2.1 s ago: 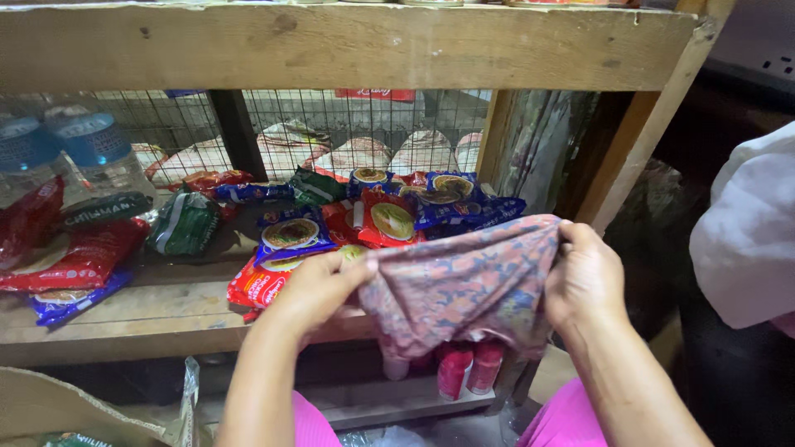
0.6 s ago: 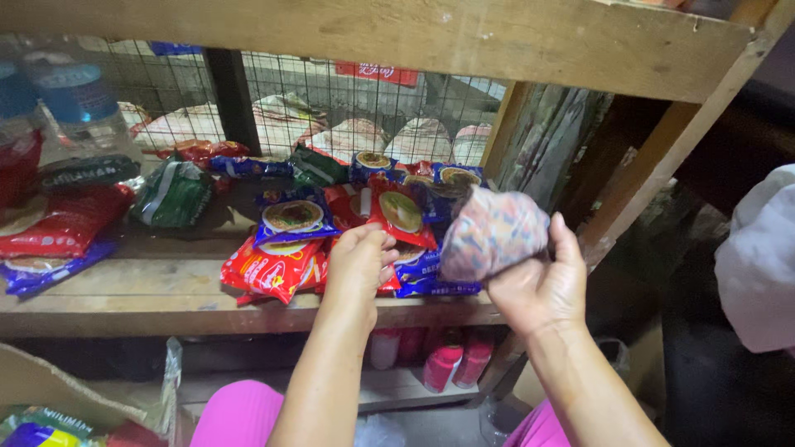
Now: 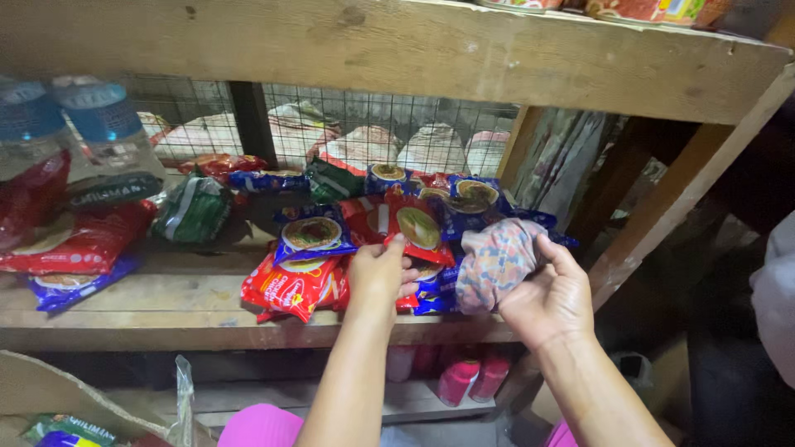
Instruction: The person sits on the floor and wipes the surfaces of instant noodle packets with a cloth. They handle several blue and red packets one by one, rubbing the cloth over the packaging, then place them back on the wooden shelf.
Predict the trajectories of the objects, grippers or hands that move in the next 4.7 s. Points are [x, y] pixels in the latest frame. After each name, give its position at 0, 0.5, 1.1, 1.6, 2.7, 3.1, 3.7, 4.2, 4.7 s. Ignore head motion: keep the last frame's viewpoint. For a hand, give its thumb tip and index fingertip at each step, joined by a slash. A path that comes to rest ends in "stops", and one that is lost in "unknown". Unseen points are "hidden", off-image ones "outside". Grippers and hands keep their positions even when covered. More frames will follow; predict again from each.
pink floral cloth: [497, 261] [492, 257] [478, 266] [553, 235] [541, 321] [458, 234] [520, 321] [509, 249] [508, 241]
red noodle packet: [397, 226] [390, 240] [392, 231] [533, 229] [466, 252] [417, 227] [515, 285] [472, 254] [474, 238]
left hand: [398, 239]/[398, 248] [347, 233]/[353, 242] [372, 231]/[394, 237] [530, 253]/[547, 254] [414, 222]/[397, 219] [432, 206]/[458, 200] [536, 256]/[530, 226] [488, 240]/[473, 211] [497, 233]/[482, 199]
right hand: [541, 236]/[518, 226] [530, 233]/[516, 221] [498, 234]/[488, 227] [555, 212]/[522, 212] [515, 249]/[503, 231] [443, 258]/[436, 226] [545, 250]/[516, 242] [511, 257]/[498, 226] [513, 246]/[498, 216]

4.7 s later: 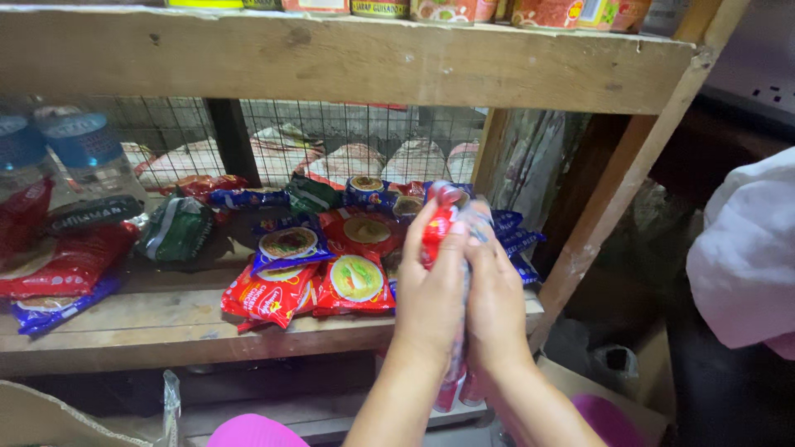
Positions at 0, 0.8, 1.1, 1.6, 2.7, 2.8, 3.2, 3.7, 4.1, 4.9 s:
pink floral cloth: [472, 236] [461, 338] [466, 333] [457, 226] [464, 235] [438, 245] [454, 278] [431, 313] [421, 307] [409, 325]
red noodle packet: [439, 233] [466, 237] [428, 240] [414, 236] [399, 235] [388, 228] [382, 245] [364, 223] stops
left hand: [458, 227]/[446, 199] [452, 225]/[431, 199] [425, 225]/[427, 215] [435, 239]/[436, 230] [407, 233]/[410, 221] [399, 233]/[405, 225] [390, 224]/[378, 226] [350, 228]/[356, 236] [316, 243]/[338, 261] [310, 236]/[324, 245]
right hand: [476, 239]/[463, 214] [484, 229]/[457, 222] [468, 242]/[456, 238] [448, 250]/[442, 228] [444, 267]/[450, 248] [422, 282]/[434, 253] [462, 274]/[460, 253] [444, 280]/[436, 262] [433, 275]/[427, 262] [425, 273]/[415, 261]

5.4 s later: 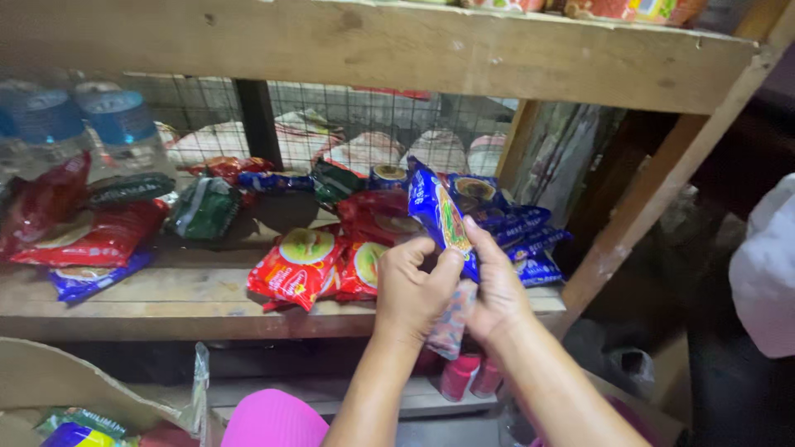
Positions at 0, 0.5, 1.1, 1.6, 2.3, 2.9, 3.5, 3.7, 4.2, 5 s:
pink floral cloth: [452, 319] [487, 263] [508, 210] [537, 202] [521, 207] [497, 342] [448, 250] [455, 234] [518, 220] [531, 220]
blue noodle packet: [441, 217] [442, 256] [486, 240] [526, 228] [510, 250] [499, 246] [431, 230] [436, 237] [499, 254] [526, 261]
left hand: [451, 253]/[456, 261] [429, 238]/[435, 231] [473, 214]/[479, 200] [501, 200]/[493, 177] [487, 213]/[481, 197] [449, 205]/[472, 207] [420, 210]/[451, 225] [427, 211]/[456, 219] [489, 208]/[496, 207] [502, 208]/[525, 206]
right hand: [467, 221]/[448, 224] [469, 255]/[472, 236] [505, 216]/[493, 199] [532, 219]/[517, 214] [513, 224]/[504, 198] [539, 232]/[508, 223] [440, 266]/[432, 266] [444, 256]/[431, 242] [503, 241]/[480, 223] [521, 234]/[500, 220]

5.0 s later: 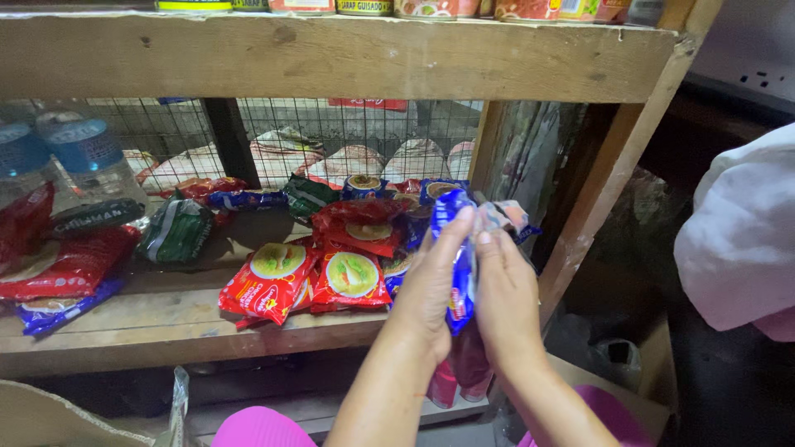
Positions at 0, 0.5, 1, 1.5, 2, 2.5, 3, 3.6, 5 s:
pink floral cloth: [499, 221] [403, 224] [494, 211] [472, 232] [451, 215] [495, 211] [470, 226] [472, 229] [475, 249]
blue noodle packet: [456, 258] [365, 202] [457, 258] [435, 242] [418, 219] [447, 266] [428, 242] [432, 251] [411, 266]
left hand: [464, 211]/[489, 208] [363, 189]/[409, 200] [463, 207]/[501, 206] [436, 191]/[446, 187] [409, 197]/[464, 206] [466, 217]/[493, 215] [426, 190]/[448, 189] [425, 193]/[454, 193] [411, 255]/[416, 251]
right hand: [489, 235]/[471, 224] [398, 276]/[389, 246] [485, 230]/[466, 213] [465, 255]/[446, 239] [442, 254]/[434, 238] [488, 233]/[482, 206] [457, 246]/[450, 212] [458, 248]/[449, 220] [475, 249]/[469, 232]

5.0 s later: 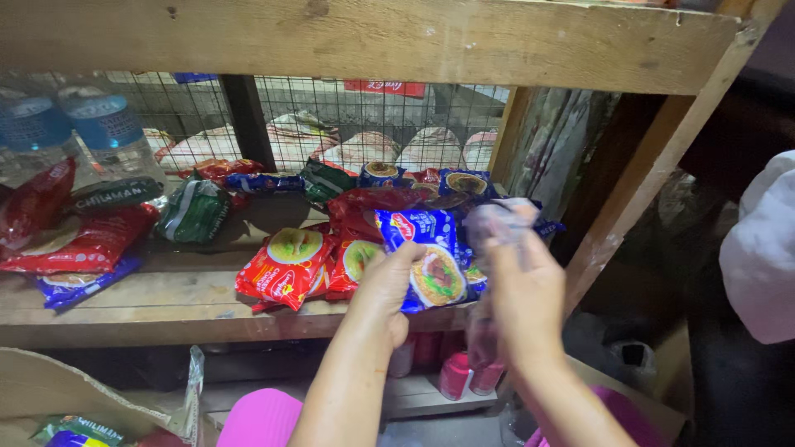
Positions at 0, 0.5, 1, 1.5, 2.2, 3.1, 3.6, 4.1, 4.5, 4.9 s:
pink floral cloth: [493, 242] [494, 246] [460, 229] [509, 247] [469, 228] [479, 347] [474, 355] [505, 243] [444, 247] [492, 245]
blue noodle packet: [425, 257] [446, 256] [425, 232] [458, 268] [434, 267] [441, 287] [445, 275] [451, 243] [404, 226] [445, 234]
left hand: [426, 245]/[430, 242] [450, 241]/[453, 228] [436, 226]/[453, 232] [446, 226]/[466, 235] [430, 217]/[456, 220] [417, 231]/[426, 232] [383, 214]/[416, 227] [440, 244]/[454, 250] [414, 234]/[410, 232] [457, 243]/[448, 233]
right hand: [493, 242]/[487, 224] [483, 250]/[466, 245] [448, 256]/[443, 232] [498, 259]/[491, 240] [457, 264]/[461, 242] [464, 268]/[467, 254] [477, 264]/[482, 251] [476, 261]/[483, 243] [431, 279]/[432, 257] [471, 259]/[460, 253]

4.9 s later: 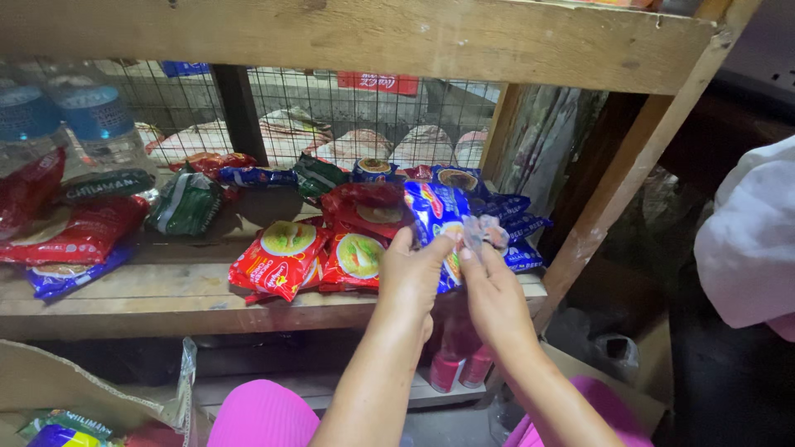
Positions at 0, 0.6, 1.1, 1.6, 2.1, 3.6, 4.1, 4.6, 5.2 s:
pink floral cloth: [484, 237] [478, 232] [447, 228] [499, 230] [465, 223] [439, 230] [461, 230] [456, 233] [442, 228]
blue noodle packet: [439, 226] [439, 212] [404, 210] [452, 219] [422, 214] [399, 215] [415, 218] [412, 218] [401, 213]
left hand: [451, 234]/[442, 225] [455, 223]/[442, 212] [417, 213]/[408, 207] [467, 228]/[452, 216] [435, 218]/[427, 214] [411, 217]/[407, 214] [422, 218]/[416, 215] [419, 218]/[413, 217] [412, 216]/[410, 216]
right hand: [464, 251]/[453, 245] [466, 251]/[451, 238] [434, 259]/[425, 241] [484, 246]/[467, 232] [450, 252]/[441, 241] [431, 265]/[425, 245] [450, 254]/[446, 235] [450, 258]/[440, 239] [436, 259]/[432, 236]

